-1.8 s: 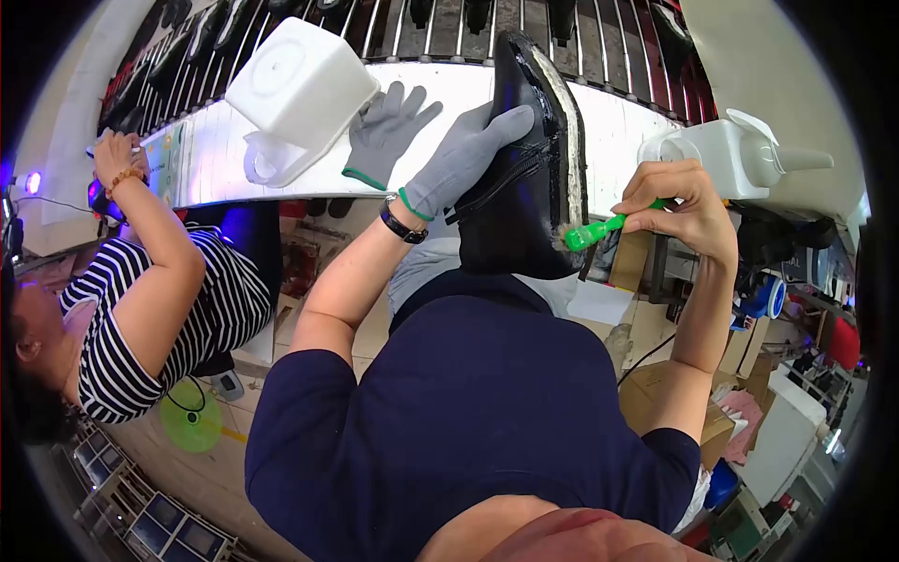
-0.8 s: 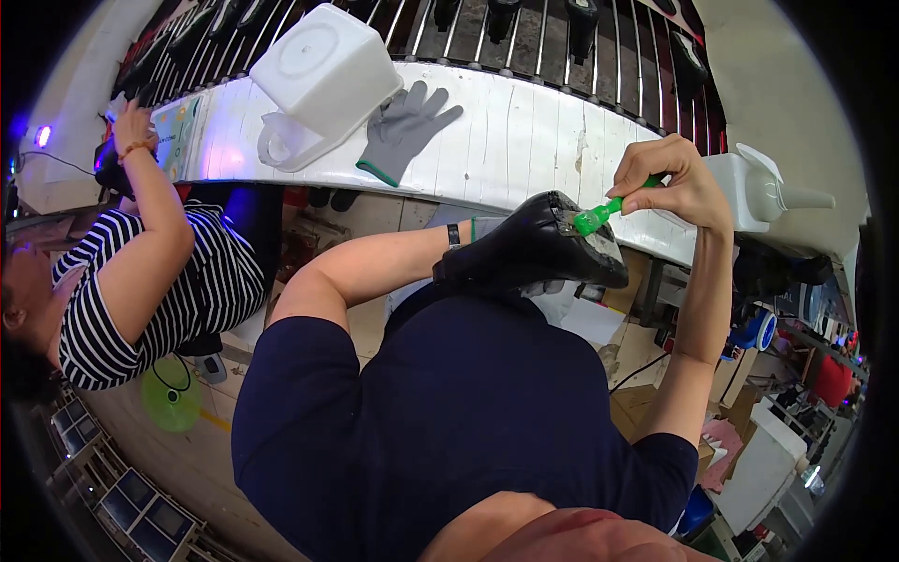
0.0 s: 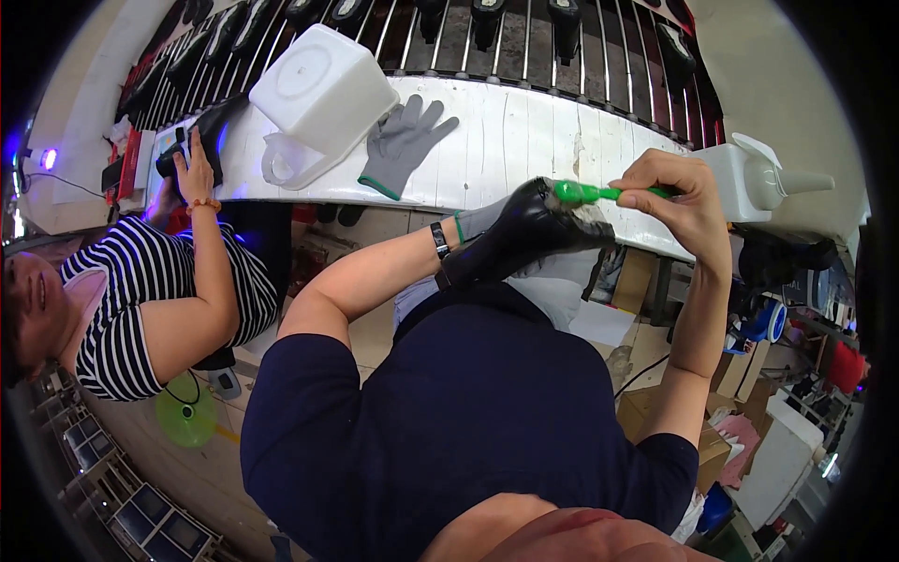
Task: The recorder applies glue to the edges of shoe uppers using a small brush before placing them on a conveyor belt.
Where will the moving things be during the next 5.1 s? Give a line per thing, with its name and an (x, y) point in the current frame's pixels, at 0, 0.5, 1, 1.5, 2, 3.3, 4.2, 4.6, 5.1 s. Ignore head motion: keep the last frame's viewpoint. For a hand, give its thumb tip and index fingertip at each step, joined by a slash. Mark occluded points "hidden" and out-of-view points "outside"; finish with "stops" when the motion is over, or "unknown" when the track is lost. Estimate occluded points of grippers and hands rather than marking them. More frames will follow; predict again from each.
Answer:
black ankle boot upper: (534, 232) (546, 249) (570, 103) (579, 218) (528, 185) (590, 177) (618, 29) stops
green glue brush: (604, 194) (617, 203) (759, 140) (711, 116) (613, 202) (702, 236) stops
left hand: (578, 224)/(591, 213) (559, 238)/(586, 249) (494, 83)/(532, 68) (523, 172)/(496, 168) (498, 162)/(485, 145) (541, 172)/(538, 159) (495, 193)/(503, 171) (647, 172)/(661, 154) (798, 279)/(772, 324)
right hand: (617, 205)/(619, 194) (621, 205)/(616, 186) (746, 149)/(738, 141) (690, 135)/(694, 123) (612, 200)/(614, 188) (558, 247)/(558, 213) (570, 67)/(611, 54) (556, 148)/(587, 120) (552, 151)/(580, 123)

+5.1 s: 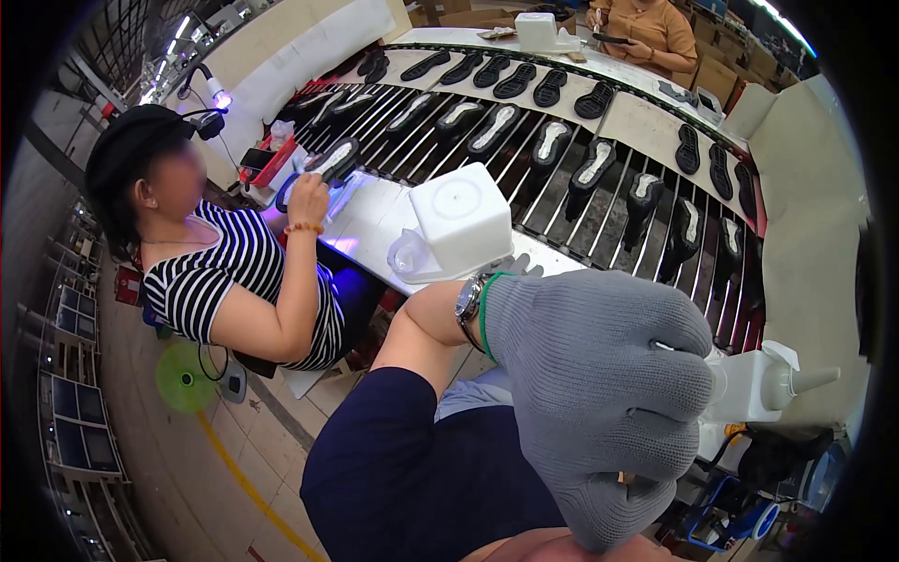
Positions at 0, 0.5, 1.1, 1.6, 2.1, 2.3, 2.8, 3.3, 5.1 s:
left hand: (644, 384)/(617, 399) (650, 447)/(625, 452) (648, 520)/(632, 509) (626, 518)/(615, 506) (616, 433)/(601, 422) (628, 382)/(613, 376) (646, 316)/(637, 313) (637, 355)/(646, 341) (637, 355)/(645, 345)
right hand: (612, 326)/(642, 307) (616, 326)/(643, 310) (622, 329)/(649, 313) stops

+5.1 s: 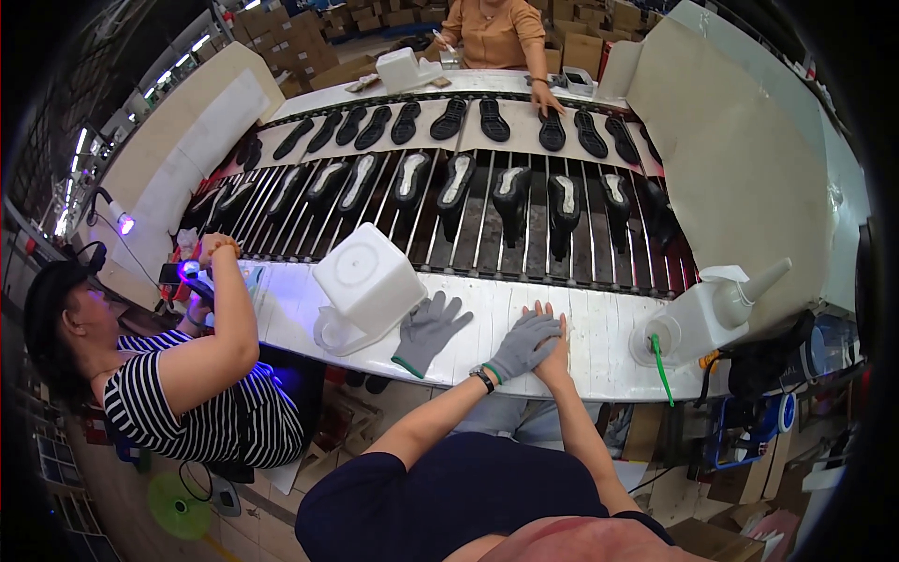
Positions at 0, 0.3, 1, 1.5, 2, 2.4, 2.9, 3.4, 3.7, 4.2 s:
left hand: (553, 341)/(558, 329) (554, 339)/(558, 325) (557, 340)/(559, 329) (559, 342)/(560, 330) (561, 341)/(561, 332) (563, 345)/(564, 335) (540, 386)/(540, 340) (525, 400)/(530, 345) (528, 396)/(533, 345) (535, 387)/(548, 362)

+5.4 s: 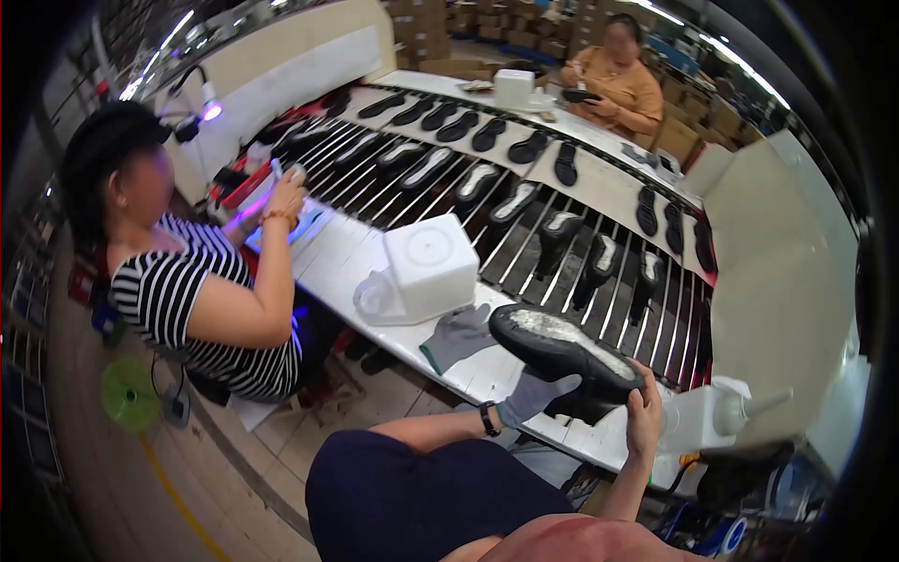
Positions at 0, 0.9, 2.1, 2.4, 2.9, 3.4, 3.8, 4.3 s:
black ankle boot upper: (569, 358) (530, 386) (554, 410) stops
green glue brush: hidden (652, 434) (550, 448) (575, 426) (582, 425) (588, 418) (561, 449) (593, 426)
left hand: (577, 381)/(572, 351) (521, 409)/(525, 380) (541, 437)/(542, 391) (550, 431)/(546, 398) (550, 426)/(548, 401) (554, 425)/(552, 396) (558, 424)/(561, 391) (566, 419)/(573, 387)
right hand: (628, 391)/(637, 363) (652, 447)/(657, 449) (559, 448)/(563, 443) (580, 434)/(579, 436) (589, 430)/(588, 434) (592, 426)/(588, 431) (565, 449)/(569, 446) (589, 436)/(593, 435)

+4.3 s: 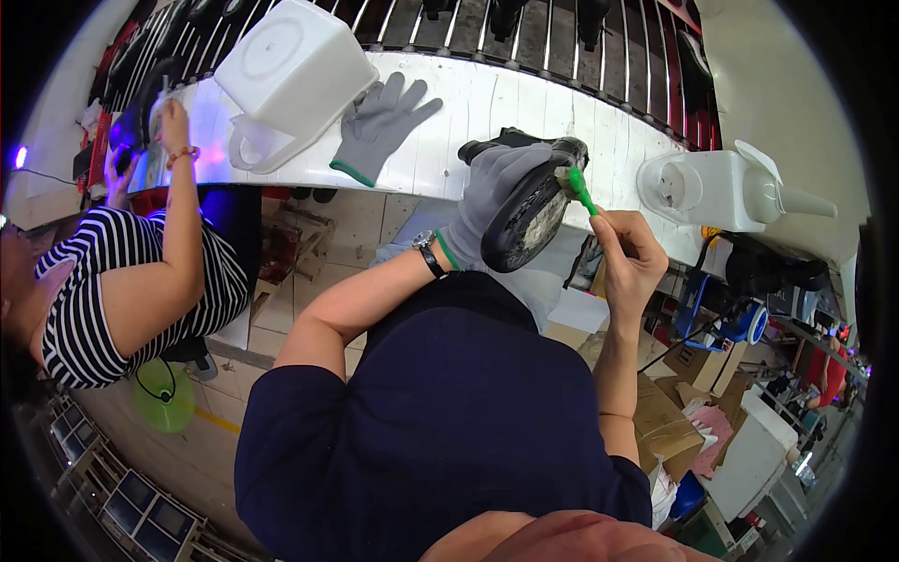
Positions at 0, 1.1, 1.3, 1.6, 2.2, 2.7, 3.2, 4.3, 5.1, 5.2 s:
black ankle boot upper: (531, 204) (563, 164) (567, 157) (560, 145) (573, 141) (501, 166) (516, 173) (562, 200) (552, 190) (547, 185)
green glue brush: (589, 202) (608, 164) (646, 132) (608, 183) (679, 204) (668, 200) (684, 198) (641, 162) (633, 156) (626, 169)
left hand: (550, 202)/(548, 158) (531, 188)/(568, 172) (535, 179)/(570, 167) (538, 172)/(561, 150) (576, 164)/(574, 122) (485, 119)/(527, 139) (508, 123)/(534, 129) (570, 160)/(567, 135) (575, 157)/(571, 141) (567, 147)/(563, 139)
right hand: (590, 225)/(595, 223) (625, 180)/(638, 177) (659, 151)/(668, 146) (631, 187)/(636, 180) (681, 220)/(686, 222) (672, 215)/(675, 217) (690, 205)/(677, 195) (649, 177)/(652, 170) (649, 166)/(654, 164) (644, 180)/(649, 174)

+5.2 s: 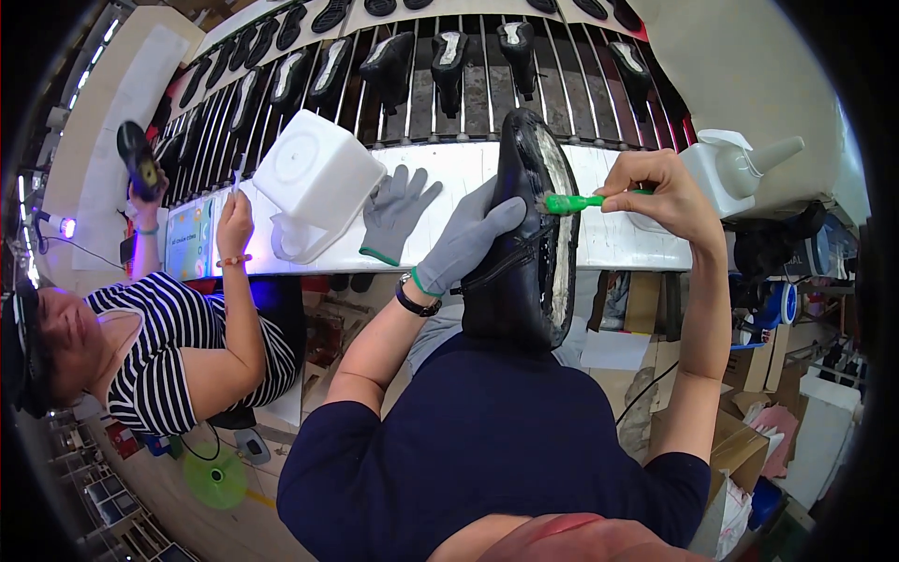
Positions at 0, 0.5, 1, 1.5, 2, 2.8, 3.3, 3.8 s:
black ankle boot upper: (524, 236) (522, 214) (523, 218) (528, 252) (529, 282) (518, 274) (458, 206) (494, 244)
green glue brush: (587, 202) (580, 185) (586, 234) (587, 252) (582, 241) (569, 231) (625, 160) (554, 203)
left hand: (526, 201)/(532, 194) (516, 171)/(521, 173) (514, 165)/(524, 169) (530, 193)/(550, 212) (557, 265)/(574, 270) (560, 271)/(573, 256) (500, 219)/(476, 184) (504, 255)/(481, 223)
right hand: (604, 206)/(608, 200) (597, 201)/(599, 195) (603, 239)/(603, 226) (600, 257)/(599, 243) (589, 249)/(589, 234) (585, 230)/(583, 215) (629, 180)/(623, 176) (563, 216)/(563, 219)

